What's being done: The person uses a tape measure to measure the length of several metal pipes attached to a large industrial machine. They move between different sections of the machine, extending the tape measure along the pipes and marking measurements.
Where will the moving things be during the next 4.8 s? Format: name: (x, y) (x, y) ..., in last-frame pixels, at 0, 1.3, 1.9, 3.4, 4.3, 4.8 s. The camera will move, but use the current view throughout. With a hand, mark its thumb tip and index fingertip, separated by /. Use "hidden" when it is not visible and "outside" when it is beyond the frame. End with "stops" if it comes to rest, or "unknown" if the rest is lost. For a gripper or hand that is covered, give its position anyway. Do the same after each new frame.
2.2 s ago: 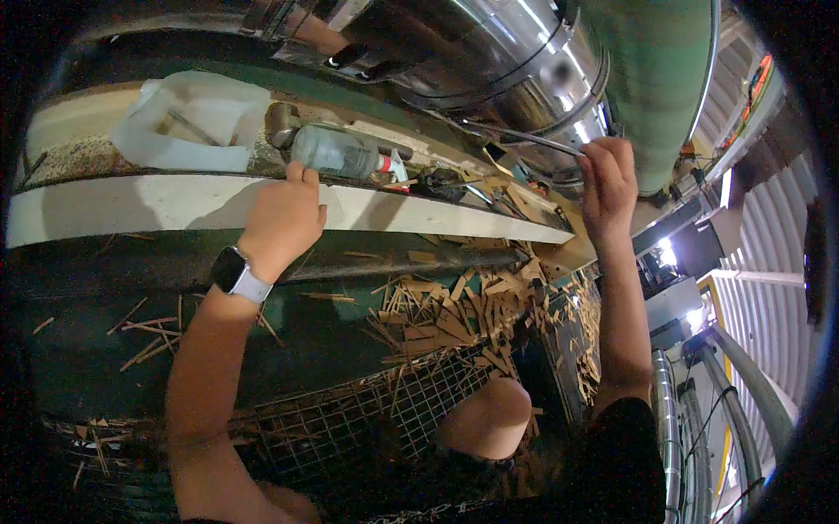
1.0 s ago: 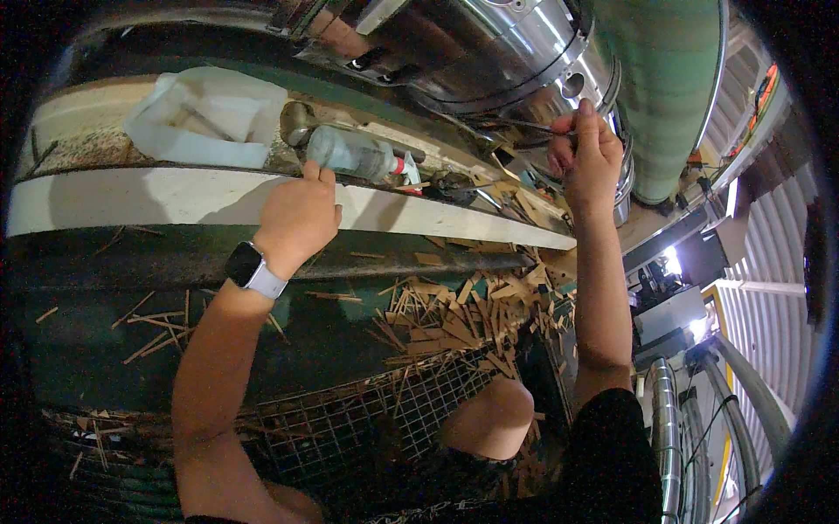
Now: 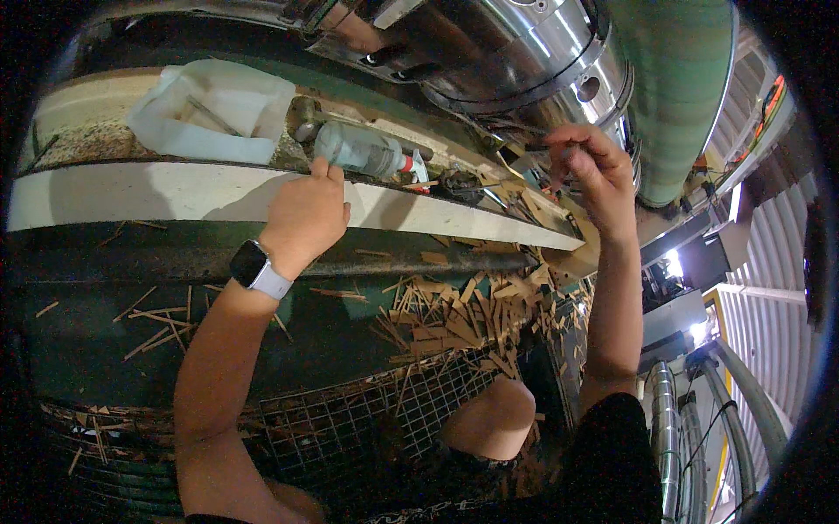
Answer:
long silver hex key: (531, 134) (528, 122) (554, 140) (463, 177) (484, 163) (477, 152)
left hand: (343, 206)/(330, 183) (344, 206)/(331, 179) (342, 209)/(328, 179) (345, 212)/(330, 193) (320, 199)/(306, 172) (287, 185)/(267, 172)
right hand: (568, 150)/(552, 138) (561, 124)/(557, 127) (544, 136)/(540, 131) (514, 170)/(466, 155) (491, 162)/(478, 171) (482, 150)/(465, 164)

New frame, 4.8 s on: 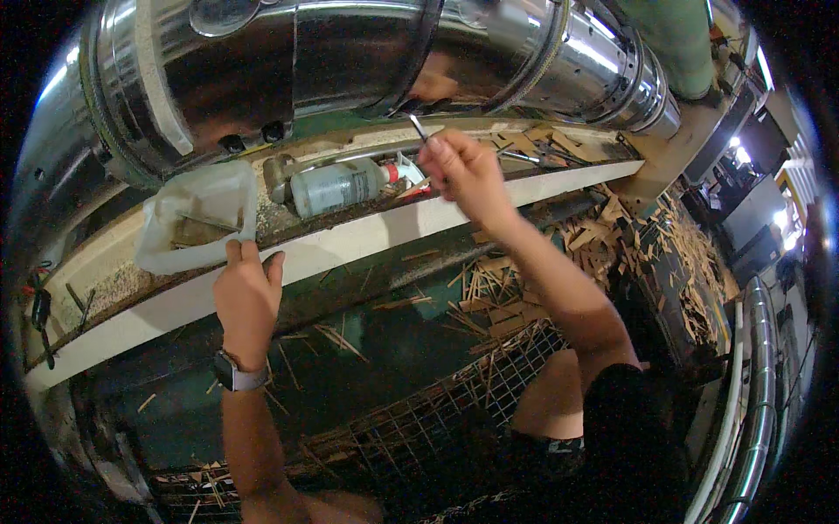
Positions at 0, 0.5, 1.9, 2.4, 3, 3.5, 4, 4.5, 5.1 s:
long silver hex key: (430, 144) (406, 173) (367, 140) (342, 110) (299, 131) (329, 108) (321, 120) (270, 184) (326, 126)
right hand: (433, 139)/(425, 163) (466, 154)/(404, 165) (348, 146)/(341, 125) (317, 116)/(328, 98) (320, 156)/(310, 107) (342, 30)/(356, 75) (386, 46)/(353, 64) (323, 168)/(268, 168) (315, 178)/(323, 140)

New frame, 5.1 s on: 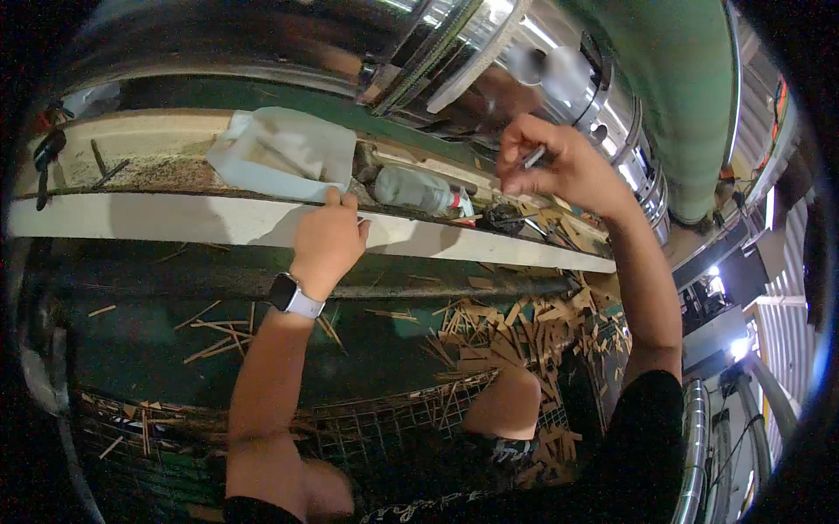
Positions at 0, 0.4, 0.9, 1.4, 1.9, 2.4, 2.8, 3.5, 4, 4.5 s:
long silver hex key: (524, 157) (520, 138) (508, 147) (492, 185) (507, 172) (508, 152) (507, 148) (515, 144) (514, 152) (488, 131)
right hand: (506, 179)/(512, 161) (518, 132)/(493, 146) (490, 138)/(497, 144) (471, 186)/(478, 165) (525, 176)/(523, 176) (560, 129)/(528, 118) (552, 149)/(539, 133) (530, 154)/(531, 145) (505, 157)/(508, 141) (481, 132)/(480, 117)

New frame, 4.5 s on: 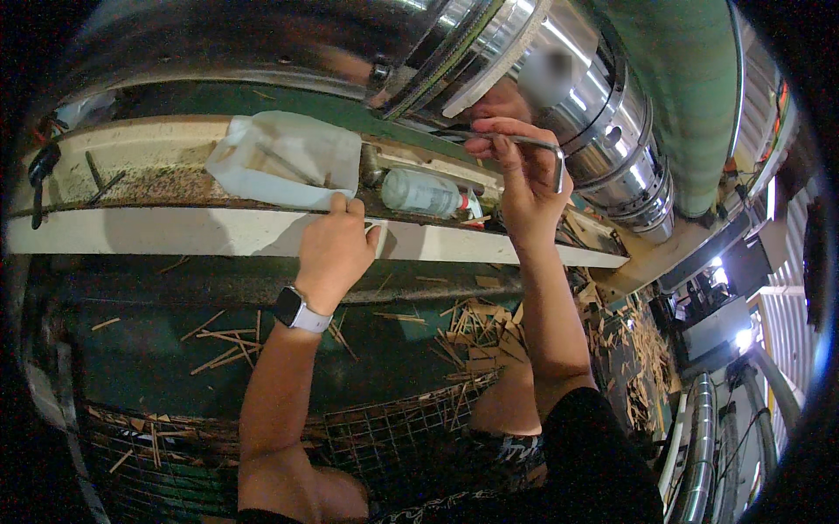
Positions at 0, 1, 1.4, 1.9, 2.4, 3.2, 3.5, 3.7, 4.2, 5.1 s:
long silver hex key: (509, 138) (501, 129) (497, 187) (505, 165) (483, 172) (466, 196) (427, 200) (416, 194) (420, 194) (486, 157)
left hand: (374, 230)/(353, 216) (377, 229)/(356, 214) (372, 228)/(353, 214) (362, 225)/(342, 217) (365, 220)/(345, 214) (281, 222)/(251, 207) (291, 225)/(260, 211) (280, 228)/(252, 213) (280, 229)/(252, 207) (282, 219)/(255, 207)
right hand: (501, 139)/(500, 123) (495, 130)/(497, 121) (493, 183)/(484, 191) (497, 160)/(493, 171) (479, 173)/(472, 182) (509, 176)/(462, 185) (473, 168)/(418, 164) (459, 165)/(405, 161) (451, 174)/(415, 168) (482, 159)/(485, 166)

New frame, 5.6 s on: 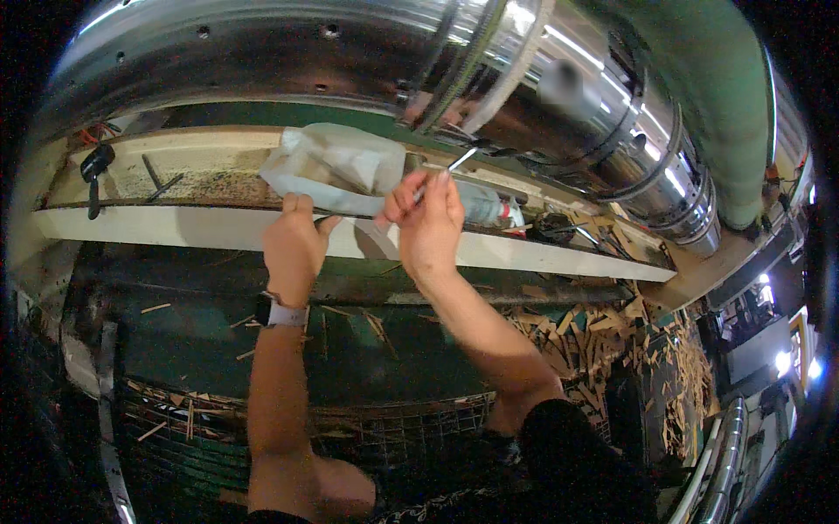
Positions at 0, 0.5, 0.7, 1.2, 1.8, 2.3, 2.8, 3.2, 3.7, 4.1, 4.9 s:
long silver hex key: (435, 178) (438, 192) (500, 194) (525, 166) (532, 152) (534, 156) (515, 179) (517, 169) (487, 180) (485, 195) (456, 206)
right hand: (446, 169)/(417, 181) (453, 184)/(440, 173) (505, 185)/(483, 173) (514, 159)/(507, 155) (523, 151)/(524, 139) (528, 153)/(529, 150) (505, 179)/(511, 185) (506, 170)/(519, 172) (481, 180)/(482, 198) (521, 175)/(468, 189) (501, 173)/(444, 169)

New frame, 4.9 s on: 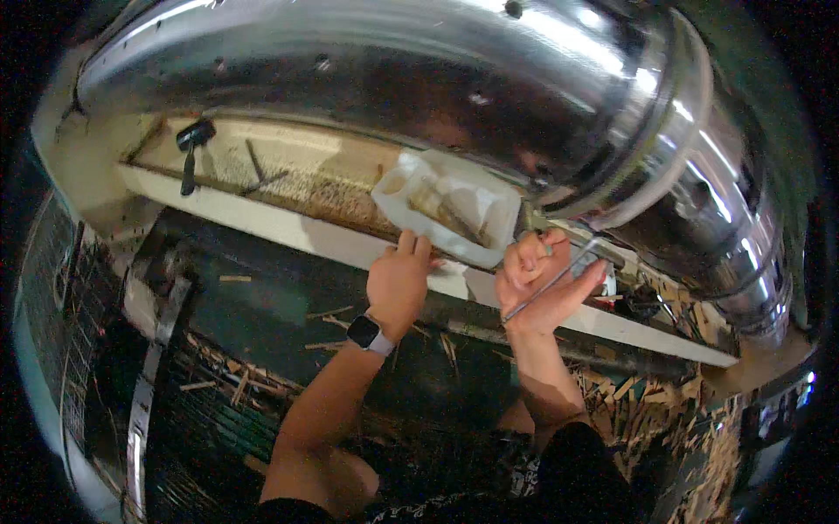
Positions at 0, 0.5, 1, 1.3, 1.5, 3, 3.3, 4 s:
long silver hex key: (553, 280) (578, 282) (609, 259) (618, 261) (609, 258) (479, 232) (432, 186) hidden
left hand: (428, 260)/(414, 248) (426, 256)/(407, 241) (424, 255)/(405, 239) (422, 256)/(404, 242) (420, 255)/(404, 238) (415, 261)/(418, 232) stops
right hand: (604, 256)/(550, 241) (578, 286)/(559, 286) (609, 258)/(593, 272) (618, 258)/(604, 273) (611, 259)/(595, 276) (495, 256)/(499, 248) (436, 221)/(439, 217) (465, 247)/(474, 230)

